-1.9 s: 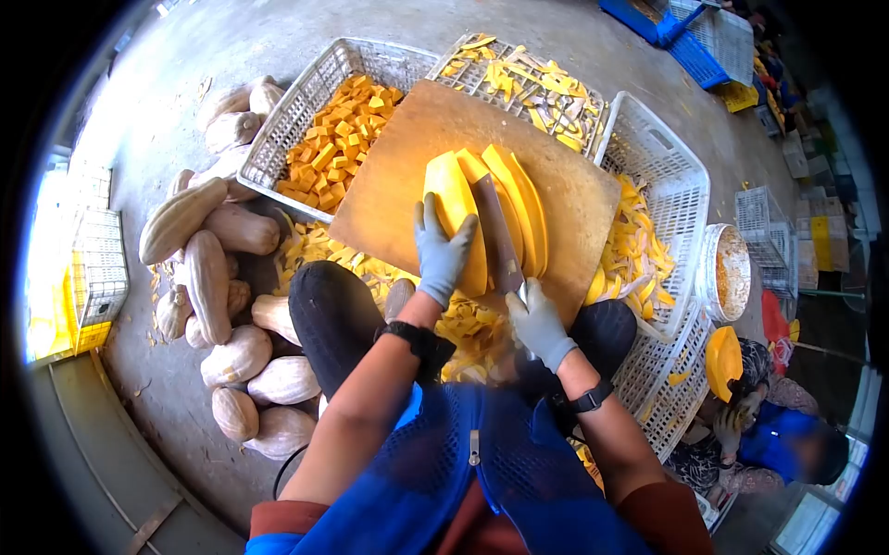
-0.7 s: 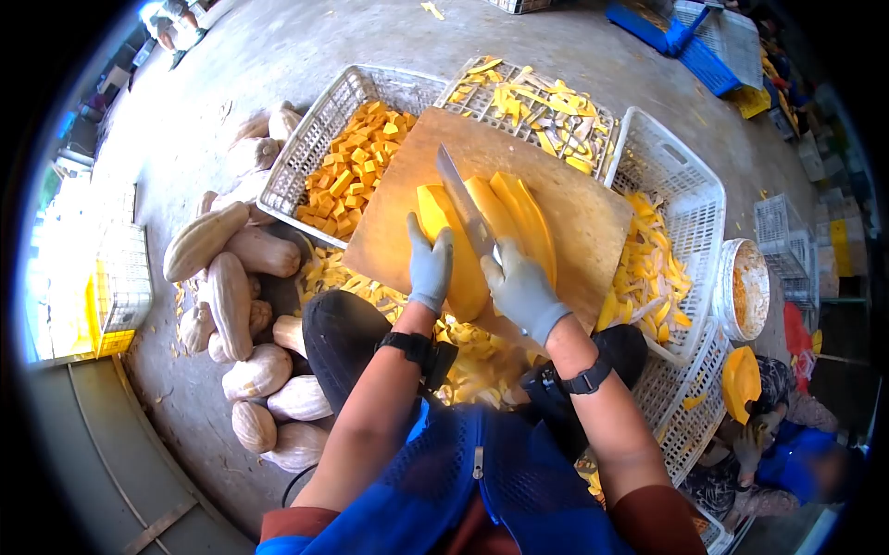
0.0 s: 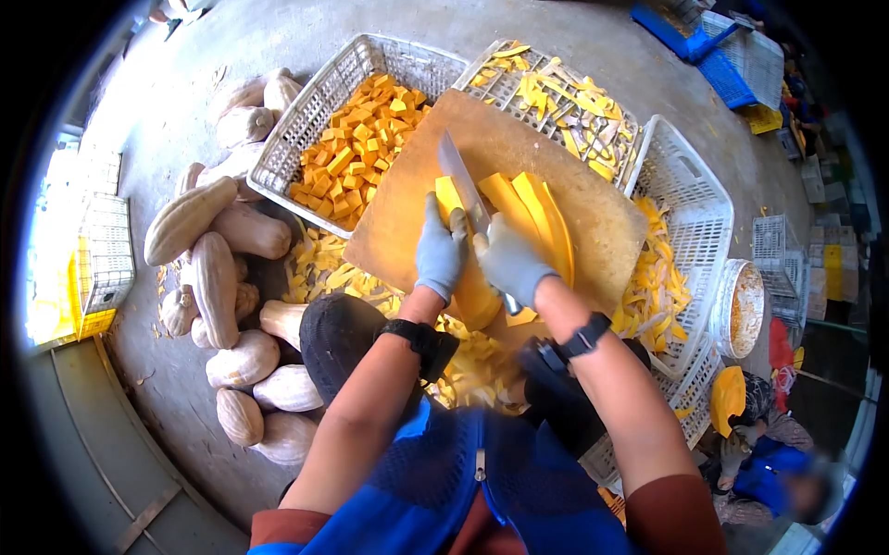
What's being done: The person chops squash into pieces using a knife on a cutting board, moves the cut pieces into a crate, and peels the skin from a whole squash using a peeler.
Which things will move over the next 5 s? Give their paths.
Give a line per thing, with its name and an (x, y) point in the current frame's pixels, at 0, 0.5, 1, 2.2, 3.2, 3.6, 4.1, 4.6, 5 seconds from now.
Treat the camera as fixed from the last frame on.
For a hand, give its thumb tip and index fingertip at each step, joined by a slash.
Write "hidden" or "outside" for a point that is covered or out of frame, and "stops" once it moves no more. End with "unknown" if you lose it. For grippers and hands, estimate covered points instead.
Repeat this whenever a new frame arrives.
steel cleaver knife: (465, 187) (496, 258) (488, 277) (588, 145) (475, 198) (472, 166) (423, 207) (408, 221) (546, 229)
large peeled squash section: (465, 253) (466, 255) (466, 254) (490, 213) (461, 216) (453, 217) (444, 218) (452, 215) (455, 213)
left hand: (462, 215)/(430, 198) (463, 209)/(430, 192) (452, 207)/(426, 191) (455, 249)/(479, 181) (445, 255)/(425, 190) (427, 253)/(394, 194) (408, 253)/(384, 207) (395, 249)/(376, 213) (461, 277)/(475, 245)
right hand: (478, 238)/(492, 235) (517, 304)/(527, 303) (486, 341)/(500, 333) (584, 236)/(595, 227) (488, 246)/(502, 246) (483, 253)/(498, 247) (439, 263)/(454, 262) (420, 271)/(437, 263) (529, 292)/(540, 283)

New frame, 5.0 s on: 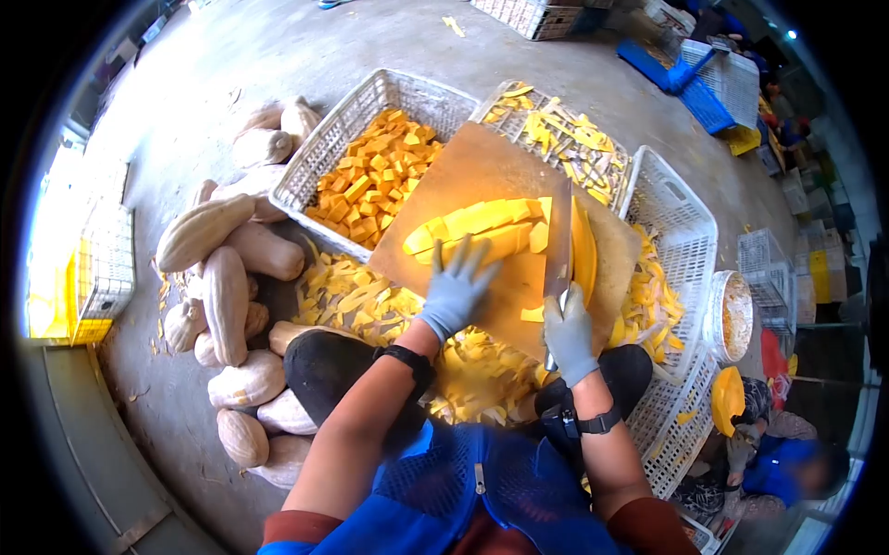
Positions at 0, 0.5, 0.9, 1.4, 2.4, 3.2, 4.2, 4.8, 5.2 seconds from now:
steel cleaver knife: (558, 243) (562, 237) (603, 277) (595, 310) (568, 238) (533, 245) (494, 243) (478, 242) (450, 241)
large peeled squash section: (478, 232) (434, 166) hidden hidden hidden hidden hidden hidden hidden
bunch of curved squash slices: (579, 255) (579, 255) (579, 255) (586, 254) (542, 252) (531, 251) (525, 251) (513, 253) (514, 251)
left hand: (482, 291)/(496, 259) (467, 216)/(472, 190) (512, 212)/(523, 191) (576, 254)/(557, 227) (501, 278)/(503, 223) (499, 281)/(496, 228) (478, 286)/(466, 228) (453, 283)/(426, 238) (448, 282)/(426, 246)
right hand: (546, 299)/(554, 292) (562, 284)/(560, 276) (598, 328)/(604, 320) (579, 370)/(591, 350) (570, 285)/(576, 285) (537, 293)/(544, 290) (504, 296)/(515, 293) (484, 304)/(497, 299) (459, 294)/(471, 290)

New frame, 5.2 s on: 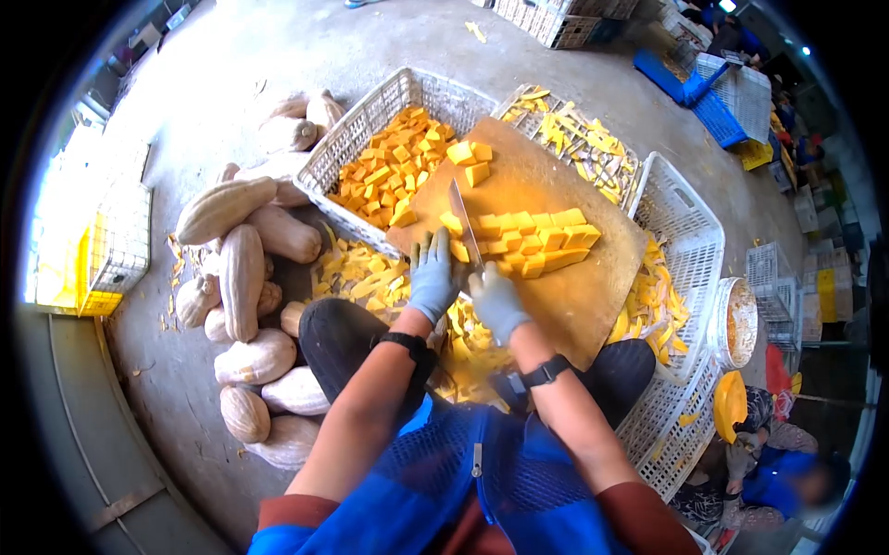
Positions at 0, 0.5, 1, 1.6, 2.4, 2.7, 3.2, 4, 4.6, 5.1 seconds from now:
steel cleaver knife: (465, 225) (604, 253) (507, 180) (581, 237) (587, 244) (583, 238) (585, 243) (588, 252) stops
bunch of curved squash slices: (525, 240) (523, 236) (453, 155) hidden hidden hidden hidden hidden hidden hidden
long whole squash: (293, 318) (293, 318) (293, 318) (293, 318) (293, 318) (293, 318) (293, 318) (329, 322) (350, 286) (330, 293)
left hand: (461, 264)/(442, 229) (532, 323)/(541, 301) (460, 219)/(478, 206) (324, 211)/(323, 209) (242, 438)/(245, 432) (291, 445)/(293, 442) (307, 321)/(305, 336) (290, 315)/(312, 317) (332, 277)/(335, 280) (341, 288)/(318, 265)
right hand: (471, 274)/(483, 273) (590, 285)/(592, 284) (496, 206)/(502, 207) (573, 293)/(584, 263) (574, 305)/(588, 276) (554, 285)/(556, 267) (333, 234)/(332, 230) (340, 314)/(346, 308) (346, 291)/(368, 276) (338, 301)/(339, 290)

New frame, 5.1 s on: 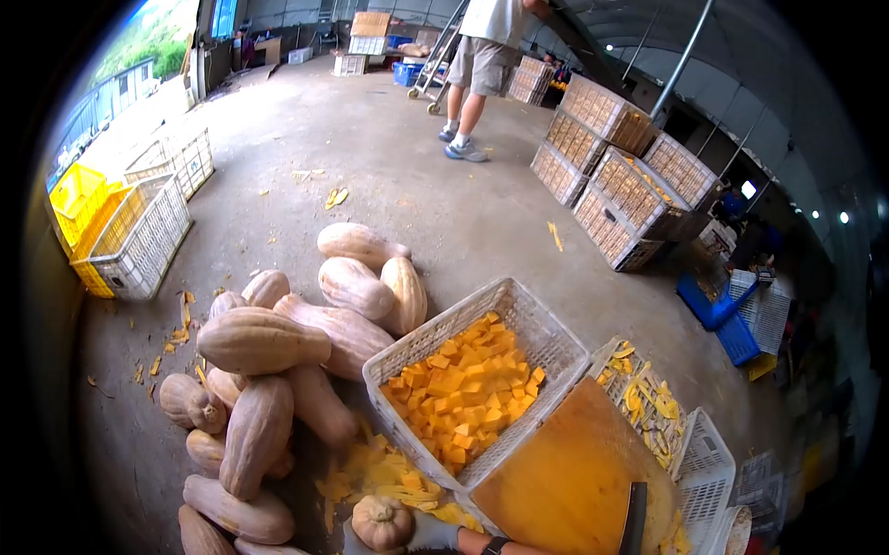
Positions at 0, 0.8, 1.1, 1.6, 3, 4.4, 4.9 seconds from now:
steel cleaver knife: (635, 519) (635, 519) (635, 519) (642, 515) (635, 527) (697, 530) (683, 525)
long whole squash: (382, 527) (590, 541) (616, 528) (606, 532) (614, 529) (669, 519) (672, 517)
left hand: (406, 536)/(379, 499) outside/(621, 502) (643, 539)/(630, 493) (637, 549)/(642, 513) (623, 542)/(642, 512) (658, 534)/(688, 489) (660, 534)/(688, 489)
right hand: (387, 534)/(381, 513) outside/(588, 531) (625, 546)/(618, 538) outside/(642, 540) outside outside outside

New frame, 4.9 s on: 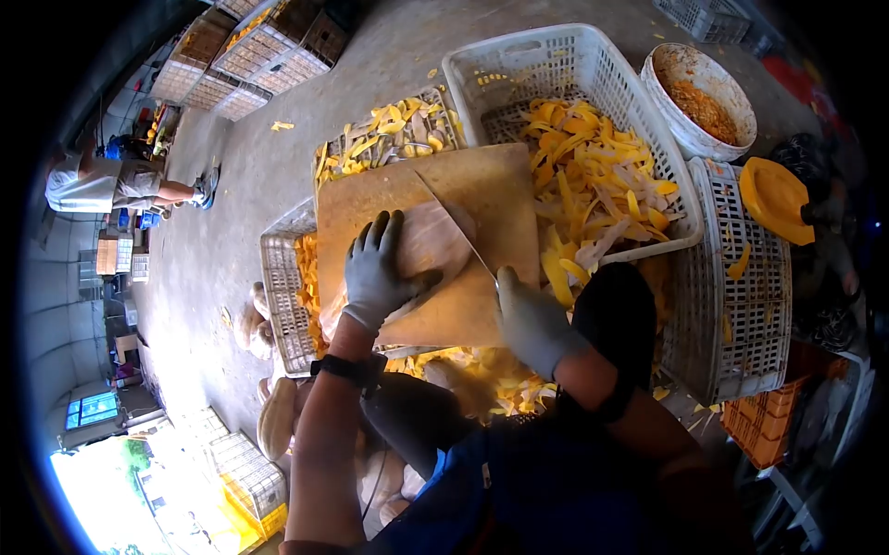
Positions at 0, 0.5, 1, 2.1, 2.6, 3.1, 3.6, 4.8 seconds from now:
steel cleaver knife: (458, 229) (515, 177) (541, 163) (434, 210) (442, 117) (441, 115) (447, 121) (447, 121)
long whole squash: (410, 257) (383, 277) (394, 272) (391, 314) (384, 317) (371, 319) (384, 316) (396, 331)
metal peeler: hidden hidden hidden (362, 163) (362, 163) (373, 195) (387, 230) (370, 334)
left hand: (434, 274)/(396, 213) (430, 274)/(382, 217) (322, 291)/(309, 286) (334, 314)/(321, 300) (374, 307)/(356, 282) (376, 308)/(357, 279) (385, 292)/(380, 272) (356, 253)/(346, 246)
right hand: (496, 300)/(502, 275) (521, 235)/(533, 218) (533, 209)/(548, 198) (468, 246)/(471, 238) (467, 162)/(458, 133) (413, 152)/(400, 136) (426, 191)/(432, 165) (414, 337)/(422, 306)

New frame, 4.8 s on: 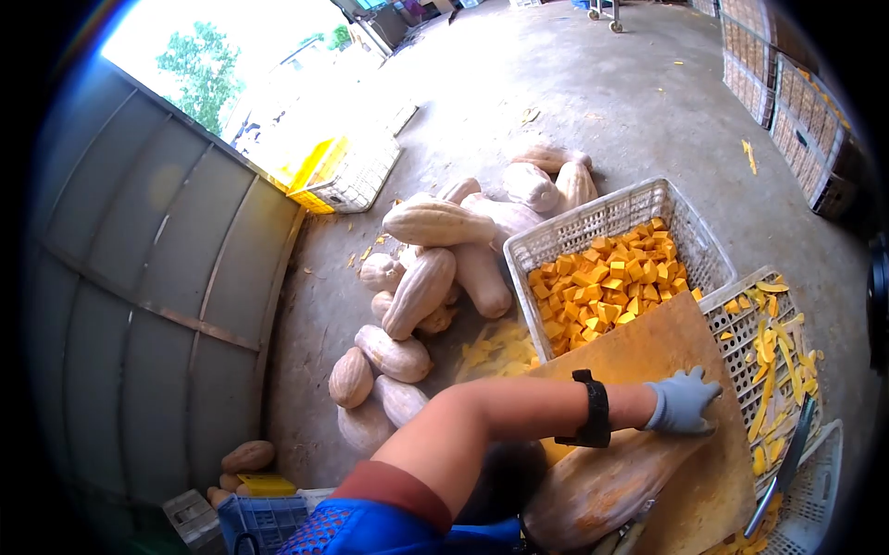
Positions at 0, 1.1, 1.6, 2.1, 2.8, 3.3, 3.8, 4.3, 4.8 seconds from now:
metal peeler: (632, 524) hidden (692, 476) outside outside outside (656, 523) (679, 517) outside
left hand: (706, 430)/(709, 397) (711, 399)/(704, 378) (709, 413)/(701, 389) (710, 410)/(706, 396) (713, 412)/(710, 394) (713, 406)/(708, 389) (714, 401)/(709, 387) (714, 405)/(713, 392) (716, 393)/(713, 364)
right hand: (613, 529)/(640, 510) outside/(610, 542) (673, 480)/(683, 459) outside/(658, 538) outside/(647, 539) outside (629, 524)/(652, 501) (663, 510)/(681, 488) outside

